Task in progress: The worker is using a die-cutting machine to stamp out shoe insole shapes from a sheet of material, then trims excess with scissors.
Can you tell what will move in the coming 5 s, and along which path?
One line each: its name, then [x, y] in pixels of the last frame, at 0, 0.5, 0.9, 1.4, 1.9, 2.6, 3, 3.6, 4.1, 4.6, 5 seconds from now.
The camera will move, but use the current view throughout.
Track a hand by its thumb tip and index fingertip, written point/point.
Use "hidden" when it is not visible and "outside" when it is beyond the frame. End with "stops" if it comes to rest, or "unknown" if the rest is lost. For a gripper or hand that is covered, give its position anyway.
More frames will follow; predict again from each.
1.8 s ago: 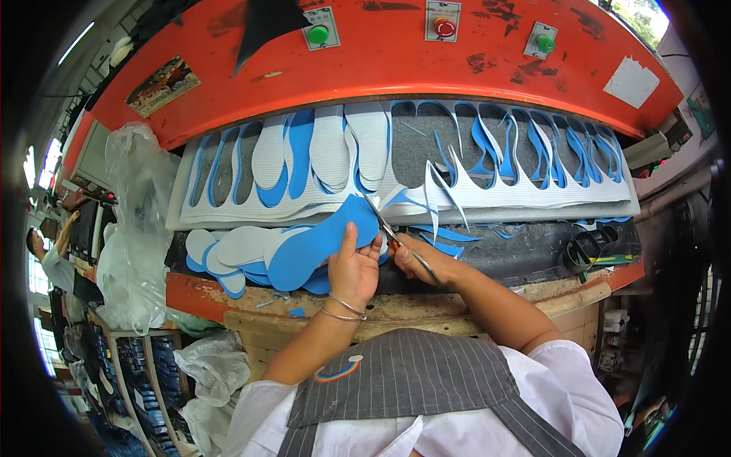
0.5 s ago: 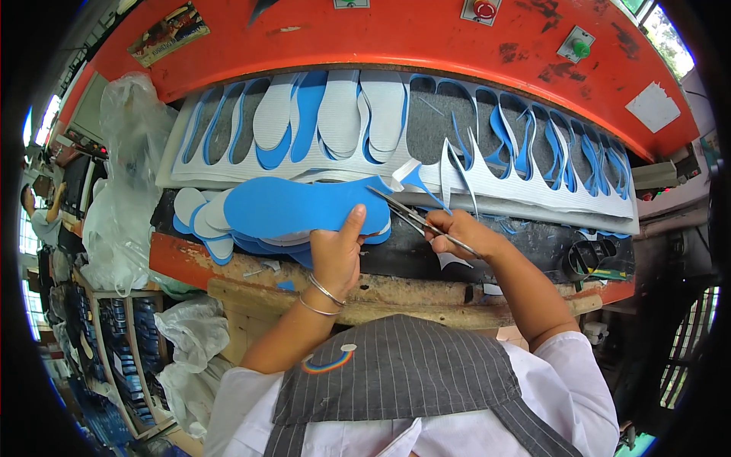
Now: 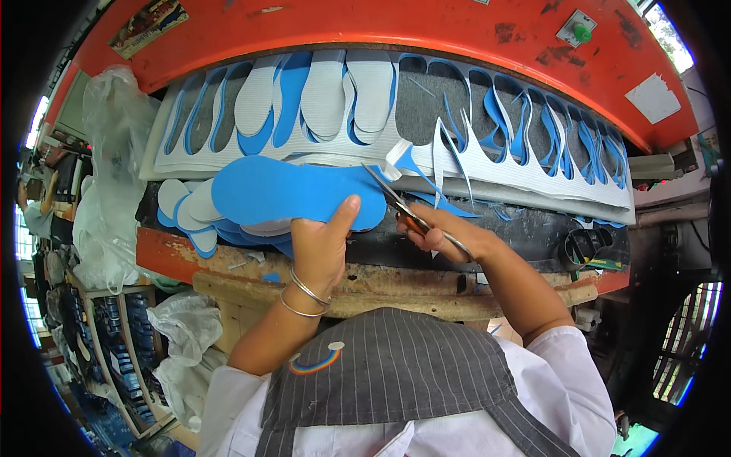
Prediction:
metal scissors: [407, 210] [410, 210] [408, 216] [393, 221] [383, 235] [470, 131] hidden hidden hidden hidden hidden
blue insole: [298, 193] [300, 188] [297, 184] [292, 187] [297, 204] [352, 216] [327, 211] [262, 189] [374, 83] [135, 68] [276, 70]
white and blue star-shaped offcut: [400, 159] [403, 159] [400, 162] [398, 164] [395, 167] [438, 238] stops
left hand: [355, 200]/[349, 192] [357, 200]/[351, 187] [357, 207]/[349, 191] [356, 215]/[350, 191] [359, 241]/[354, 216] [319, 207]/[332, 197] [297, 187]/[307, 178] [233, 158]/[243, 144] [380, 61]/[372, 50] [127, 68]/[113, 45] [289, 92]/[300, 98]
right hand: [430, 231]/[408, 234] [431, 243]/[416, 224] [426, 253]/[423, 232] [398, 254]/[404, 234] [374, 262]/[383, 251] [518, 178]/[518, 156] unknown

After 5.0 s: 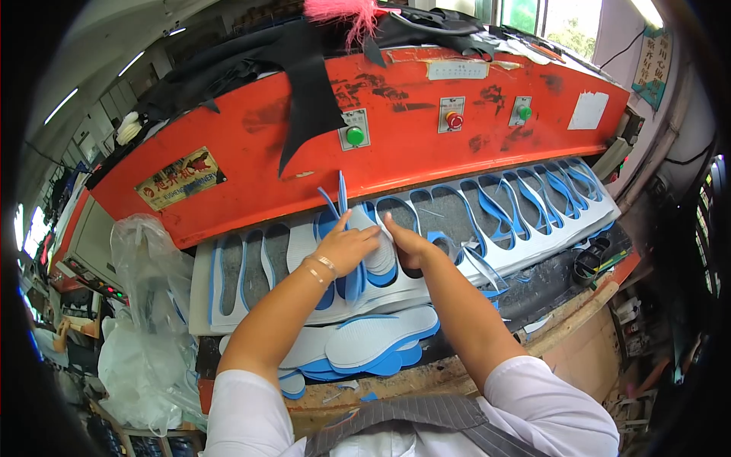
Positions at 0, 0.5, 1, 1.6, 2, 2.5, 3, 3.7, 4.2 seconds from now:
blue insole: [345, 234] [335, 237] [345, 227] [312, 260] [279, 294] [323, 279] hidden hidden hidden
left hand: [362, 250]/[372, 253] [350, 254]/[361, 258] [368, 249]/[369, 246] [309, 309]/[316, 301] [279, 273]/[276, 251] [327, 275]/[309, 248] [251, 284]/[261, 284] [209, 291]/[212, 281] [288, 363]/[264, 336]
right hand: [384, 214]/[372, 240] [408, 219]/[382, 232] [385, 229]/[375, 234] [360, 223]/[369, 210] [348, 229]/[346, 224] [379, 217]/[364, 224] [319, 239]/[335, 239] [315, 267]/[322, 250] [283, 382]/[268, 302]

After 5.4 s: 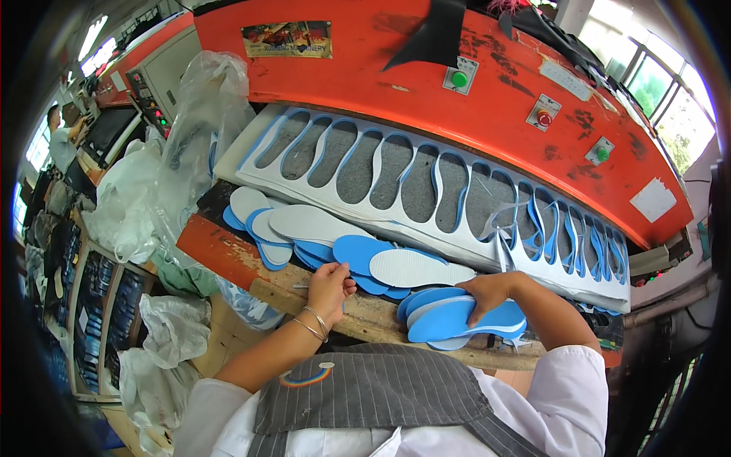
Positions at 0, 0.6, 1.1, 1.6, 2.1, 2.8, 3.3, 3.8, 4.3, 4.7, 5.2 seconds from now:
stack of blue and white insoles: [337, 248] [315, 239] [286, 232] [304, 245] [307, 251] [331, 162] [380, 191] [350, 237] [356, 217] [357, 229] [349, 223]
left hand: [345, 264]/[344, 265] [320, 247]/[300, 248] [252, 221]/[245, 221] [238, 209]/[261, 220] [238, 213]/[261, 217] [246, 193]/[281, 120] [307, 198]/[365, 144] [311, 246]/[360, 191] [325, 270]/[358, 205] [320, 263]/[351, 193] [317, 253]/[354, 185]
right hand: [473, 329]/[455, 301] [412, 304]/[402, 272] [319, 241]/[324, 196] [271, 232]/[308, 213] [272, 243]/[295, 225] [270, 219]/[294, 184] [316, 219]/[342, 196] [374, 273]/[389, 247] [357, 276]/[366, 238] [383, 286]/[402, 227] [374, 277]/[403, 227]

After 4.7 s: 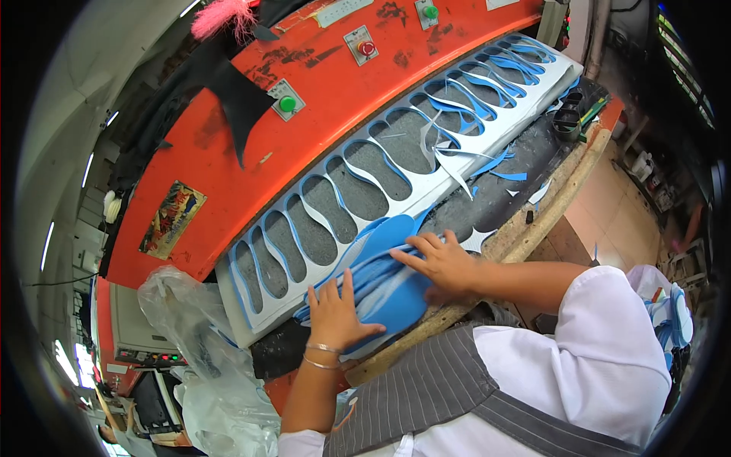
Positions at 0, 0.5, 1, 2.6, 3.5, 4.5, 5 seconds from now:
stack of blue and white insoles: [375, 280] [366, 283] [367, 296] [365, 280] [362, 280] [360, 289] [352, 298]
left hand: [381, 331]/[342, 272] [372, 328]/[337, 265] [375, 351]/[350, 286] [371, 311]/[341, 244] [376, 319]/[333, 260] [347, 319]/[332, 251] unknown
right hand: [433, 295]/[395, 253] [420, 299]/[397, 249] [417, 225]/[418, 203] [382, 242]/[370, 229] [376, 250]/[374, 227] [372, 241]/[379, 245] [355, 243]/[360, 240]

